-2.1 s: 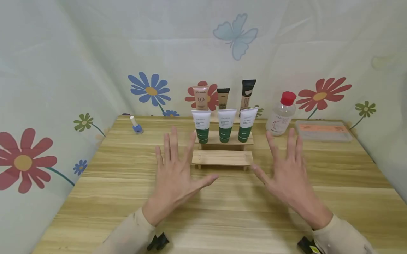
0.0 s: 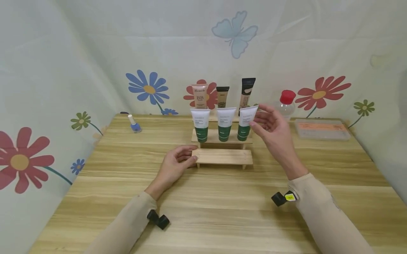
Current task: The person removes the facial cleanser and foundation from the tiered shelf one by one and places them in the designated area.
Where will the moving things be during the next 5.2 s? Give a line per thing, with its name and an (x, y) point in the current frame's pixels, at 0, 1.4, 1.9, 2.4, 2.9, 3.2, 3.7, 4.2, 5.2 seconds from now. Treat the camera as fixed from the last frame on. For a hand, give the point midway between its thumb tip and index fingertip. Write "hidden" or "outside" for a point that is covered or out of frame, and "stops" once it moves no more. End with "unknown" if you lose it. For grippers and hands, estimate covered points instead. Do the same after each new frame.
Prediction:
white and green cleanser tube: (245, 123) (279, 111) (314, 110) (334, 124) (339, 143) (337, 152) (333, 156) (329, 158) (332, 159)
right hand: (249, 115) (274, 112) (308, 111) (329, 124) (333, 142) (332, 148) (330, 153) (330, 156) (331, 129)

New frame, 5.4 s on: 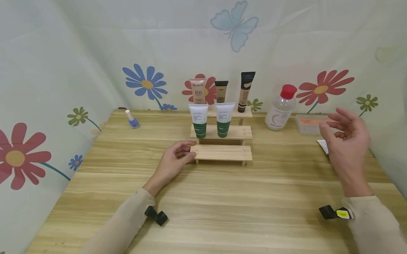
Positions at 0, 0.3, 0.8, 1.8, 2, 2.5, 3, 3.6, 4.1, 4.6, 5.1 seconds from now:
white and green cleanser tube: (224, 120) (224, 120) (224, 120) (224, 120) (224, 120) (224, 120) (230, 115) (255, 99) (289, 95) (318, 108) (328, 122)
right hand: (322, 117) (297, 106) (257, 100) (228, 118) (224, 120) (220, 123) (227, 118) (251, 104) (282, 100) (311, 111) (322, 125)

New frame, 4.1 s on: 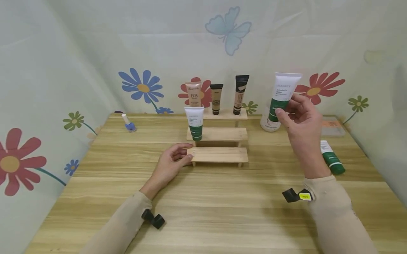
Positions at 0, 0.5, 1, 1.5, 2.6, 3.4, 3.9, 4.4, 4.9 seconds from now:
white and green cleanser tube: (282, 97) (310, 109) (320, 123) (321, 136) (306, 156) (303, 158) stops
right hand: (276, 102) (304, 112) (315, 126) (315, 139) (304, 155) (312, 151) (313, 148) (302, 129) (262, 114)

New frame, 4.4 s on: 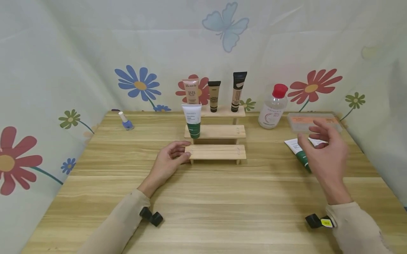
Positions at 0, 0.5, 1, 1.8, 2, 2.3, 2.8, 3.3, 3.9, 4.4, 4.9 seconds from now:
white and green cleanser tube: (193, 121) (193, 121) (193, 121) (193, 121) (193, 121) (193, 121) (193, 121) (197, 119) (217, 104) (242, 93) (269, 96)
right hand: (299, 126) (260, 111) (234, 109) (202, 115) (197, 119) (194, 123) (192, 124) (195, 123) (214, 110) (239, 100) (263, 103)

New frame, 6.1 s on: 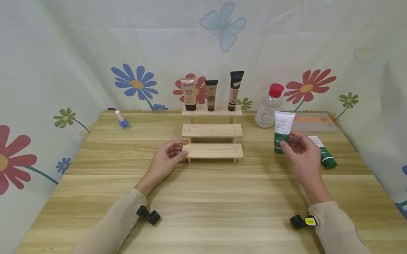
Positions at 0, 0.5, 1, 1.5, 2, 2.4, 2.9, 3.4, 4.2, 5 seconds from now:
white and green cleanser tube: (282, 132) (276, 141) (273, 144) (271, 149) (269, 144) stops
right hand: (278, 135) (273, 144) (270, 147) (271, 148) (274, 142) (278, 138) (273, 129) (266, 116) (237, 95) (229, 96)

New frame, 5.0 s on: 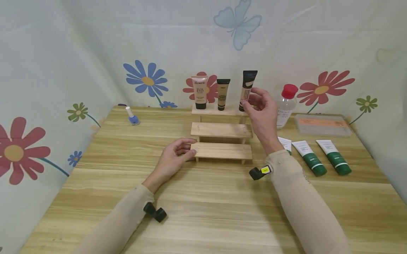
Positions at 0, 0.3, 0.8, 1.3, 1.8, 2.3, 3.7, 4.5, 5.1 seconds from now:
black and beige foundation tube: (246, 90) (247, 90) (255, 86) (274, 87) (291, 98) (315, 109) (361, 162) (365, 193) (359, 197)
right hand: (240, 96) (242, 95) (248, 91) (266, 93) (284, 103) (306, 113) (352, 163) (361, 192) (370, 193)

